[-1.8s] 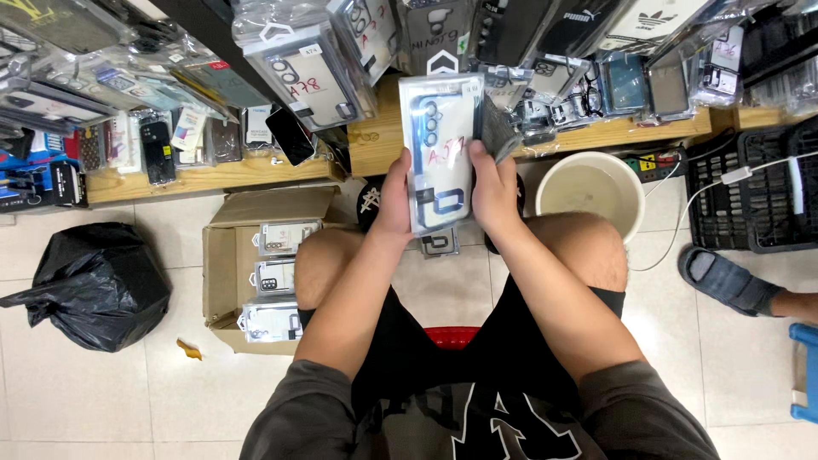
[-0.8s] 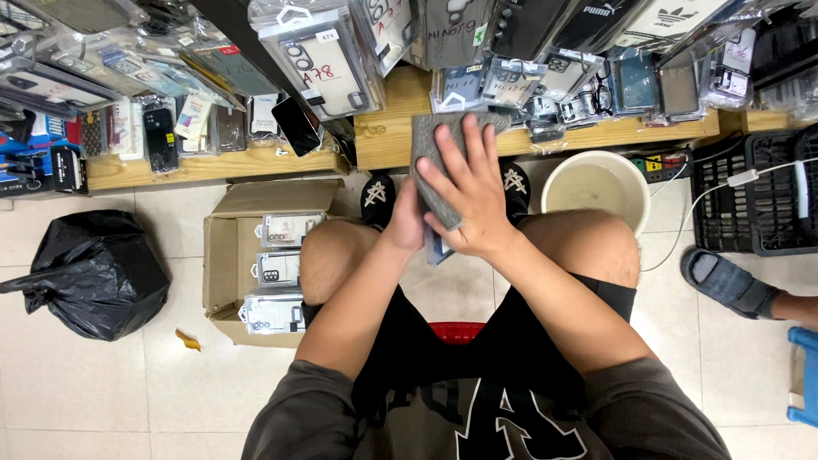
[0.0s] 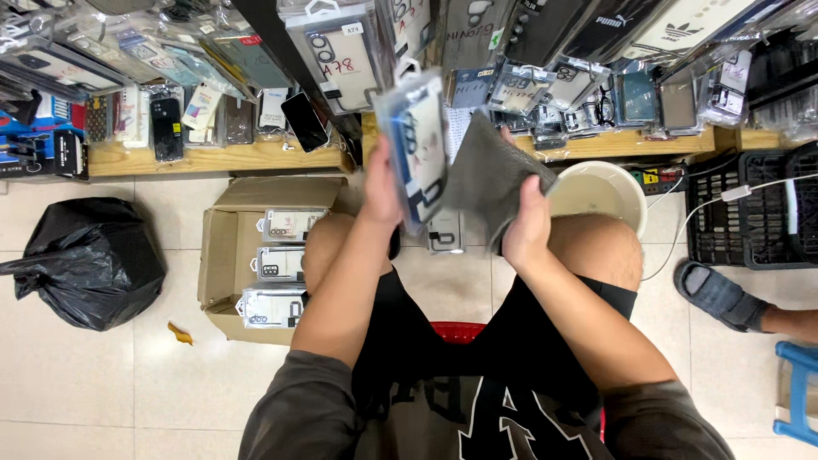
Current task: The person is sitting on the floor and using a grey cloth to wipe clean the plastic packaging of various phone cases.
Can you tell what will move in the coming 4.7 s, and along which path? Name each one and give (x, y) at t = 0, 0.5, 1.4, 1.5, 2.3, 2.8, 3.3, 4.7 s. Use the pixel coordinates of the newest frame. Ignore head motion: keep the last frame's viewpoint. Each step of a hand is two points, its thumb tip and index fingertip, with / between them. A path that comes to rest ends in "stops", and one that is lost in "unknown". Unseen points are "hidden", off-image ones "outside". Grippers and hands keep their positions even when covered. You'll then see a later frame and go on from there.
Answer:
clear packaged blue phone case marked A54: (417, 151) (452, 202) (422, 159) (406, 149) (485, 178) (463, 164) (472, 177) (434, 155)
grey cloth: (491, 176) (472, 153) (434, 211) (428, 220) (514, 168) (495, 183) (498, 152) (463, 160)
left hand: (386, 126)/(425, 99) (436, 161)/(478, 161) (384, 133)/(432, 126) (362, 129)/(403, 104) (487, 228)/(480, 148) (481, 194)/(454, 123) (481, 209)/(460, 136) (452, 181)/(419, 111)
right hand: (523, 178)/(491, 133) (456, 203)/(459, 139) (408, 260)/(391, 214) (405, 267)/(385, 226) (518, 197)/(508, 125) (511, 186)/(467, 161) (502, 156)/(457, 160) (459, 194)/(451, 146)

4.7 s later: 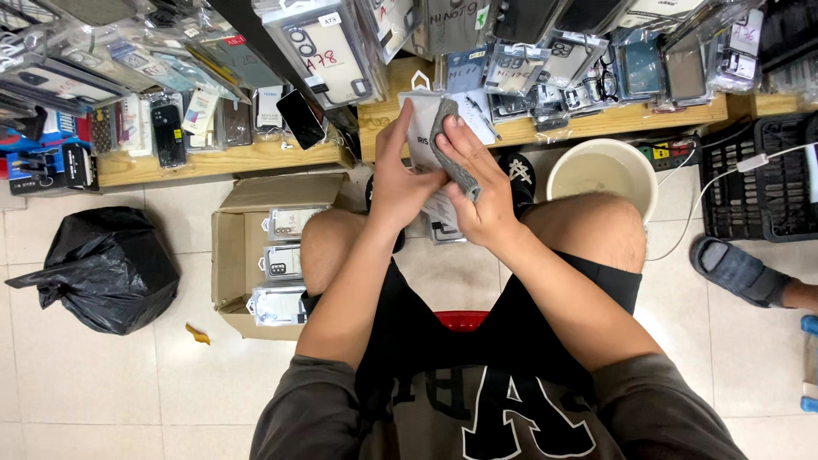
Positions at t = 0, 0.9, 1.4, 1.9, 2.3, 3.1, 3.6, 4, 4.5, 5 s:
clear packaged blue phone case marked A54: (424, 147) (377, 150) (436, 180) (362, 149) (427, 174) (376, 143) (423, 172) (422, 193) (415, 180) (439, 192)
grey cloth: (450, 151) (455, 216) (447, 159) (417, 242) (481, 146) (408, 230) (515, 145) (455, 201) (442, 233) (480, 175)
left hand: (445, 172)/(406, 103) (357, 110)/(345, 105) (416, 143)/(423, 112) (320, 111)/(347, 103) (390, 129)/(436, 130) (318, 121)/(385, 92) (374, 123)/(411, 117) (407, 132)/(437, 144) (382, 134)/(405, 143) (413, 132)/(434, 137)
right hand: (448, 186)/(438, 137) (493, 178)/(482, 187) (459, 186)/(433, 147) (427, 254)/(391, 236) (499, 175)/(470, 129) (397, 278)/(374, 244) (541, 161)/(522, 133) (462, 265)/(436, 198) (457, 290)/(425, 233) (482, 230)/(461, 169)

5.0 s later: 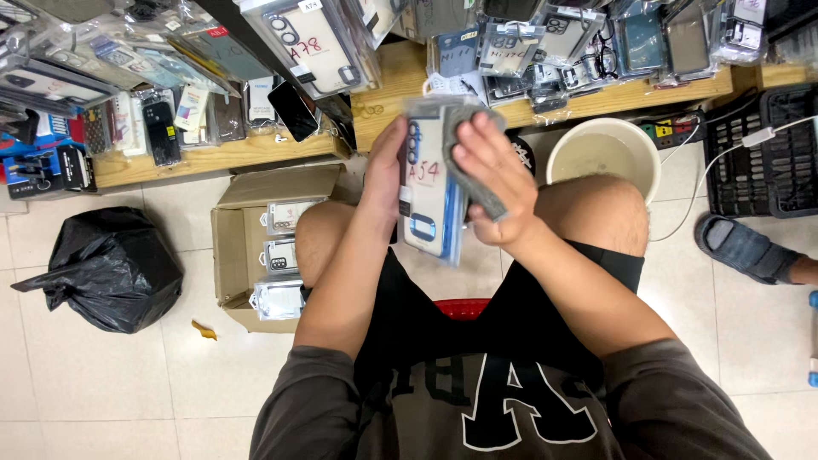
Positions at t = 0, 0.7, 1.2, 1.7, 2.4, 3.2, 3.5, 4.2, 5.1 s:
clear packaged blue phone case marked A54: (432, 179) (383, 120) (442, 153) (457, 130) (417, 132) (429, 152) (421, 143) (436, 143) (452, 155)
grey cloth: (470, 160) (476, 182) (473, 167) (474, 149) (472, 154) (458, 130) (475, 147) (469, 147) (476, 128)
left hand: (402, 118)/(425, 122) (315, 101)/(368, 66) (462, 193)/(439, 95) (479, 200)/(440, 96) (435, 180)/(364, 77) (446, 203)/(397, 95) (445, 189)/(382, 86) (445, 172)/(420, 94) (455, 185)/(441, 106)
right hand: (474, 216)/(451, 154) (509, 166)/(481, 164) (490, 196)/(455, 132) (495, 153)/(469, 145) (487, 116)/(470, 130) (471, 120)/(447, 135) (488, 103)/(469, 125) (487, 163)/(470, 134) (484, 139)/(471, 103)

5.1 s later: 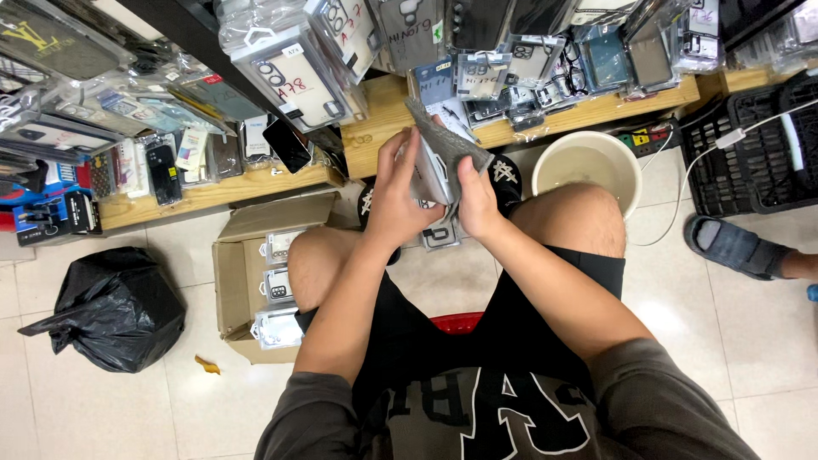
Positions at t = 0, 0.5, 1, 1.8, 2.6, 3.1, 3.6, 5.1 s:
clear packaged blue phone case marked A54: (431, 172) (392, 148) (431, 175) (432, 192) (429, 176) (425, 165) (374, 153) (425, 166)
grey cloth: (450, 146) (443, 176) (448, 151) (457, 160) (443, 146) (438, 132) (428, 164) (452, 147)
left hand: (437, 201)/(415, 128) (415, 173)/(363, 107) (439, 205)/(411, 125) (441, 229)/(437, 149) (445, 210)/(416, 126) (438, 193)/(407, 120) (406, 162)/(361, 122) (441, 189)/(403, 124)
right hand: (457, 155)/(444, 124) (454, 175)/(430, 162) (468, 156)/(431, 117) (477, 173)/(443, 119) (462, 152)/(431, 117) (457, 158)/(426, 155) (428, 178)/(420, 146) (470, 150)/(457, 133)

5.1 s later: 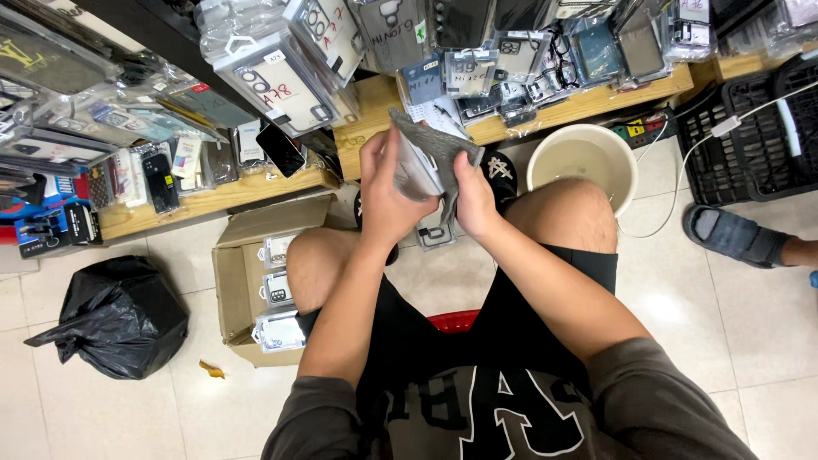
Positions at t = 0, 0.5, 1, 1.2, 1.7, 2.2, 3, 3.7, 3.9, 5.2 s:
clear packaged blue phone case marked A54: (415, 169) (429, 176) (387, 171) (373, 159) (370, 162) (379, 163) (392, 162) (397, 157) (371, 152) (416, 217)
grey cloth: (442, 148) (444, 140) (420, 142) (413, 150) (406, 149) (454, 145) (450, 147) (452, 150) (442, 160) (480, 159)
left hand: (432, 191)/(391, 128) (440, 207)/(417, 135) (428, 185)/(398, 124) (409, 176)/(365, 115) (406, 171)/(355, 117) (414, 173)/(374, 121) (422, 183)/(383, 123) (422, 177)/(383, 119) (404, 175)/(350, 118) (379, 175)/(442, 169)
right hand: (460, 152)/(447, 135) (467, 145)/(449, 136) (423, 167)/(410, 138) (417, 186)/(403, 155) (414, 184)/(398, 155) (455, 125)/(449, 126) (480, 110)/(446, 111) (456, 128)/(442, 129) (467, 133)/(452, 138) (486, 127)/(460, 128)

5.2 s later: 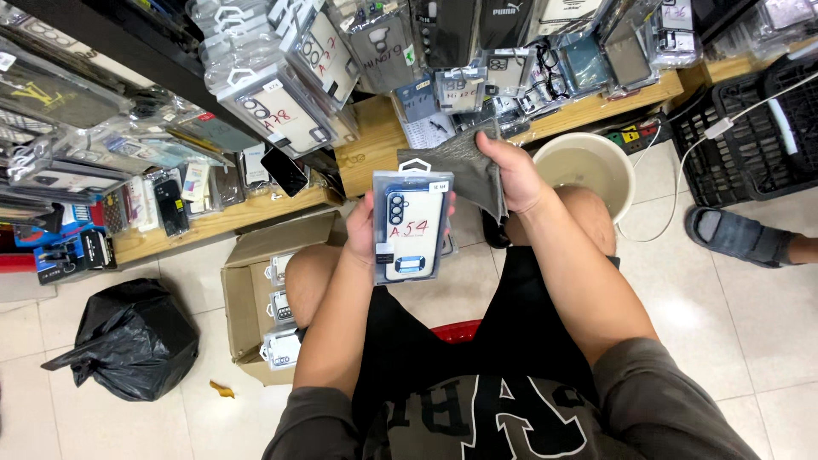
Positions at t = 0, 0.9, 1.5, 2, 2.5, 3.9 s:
clear packaged blue phone case marked A54: (410, 226) (380, 182) (348, 177) (375, 182) (325, 177) (385, 180)
grey cloth: (470, 169) (383, 201) (422, 186) (384, 201) (419, 197) (384, 205)
left hand: (373, 188)/(434, 180) (335, 156)/(383, 138) (309, 160)/(336, 141) (333, 165)/(380, 144) (253, 166)/(291, 134) (340, 175)/(376, 149)
right hand: (474, 138)/(449, 140) (373, 246)/(352, 209) (440, 166)/(424, 170) (380, 239)/(358, 199) (427, 176)/(423, 180) (379, 251)/(361, 208)

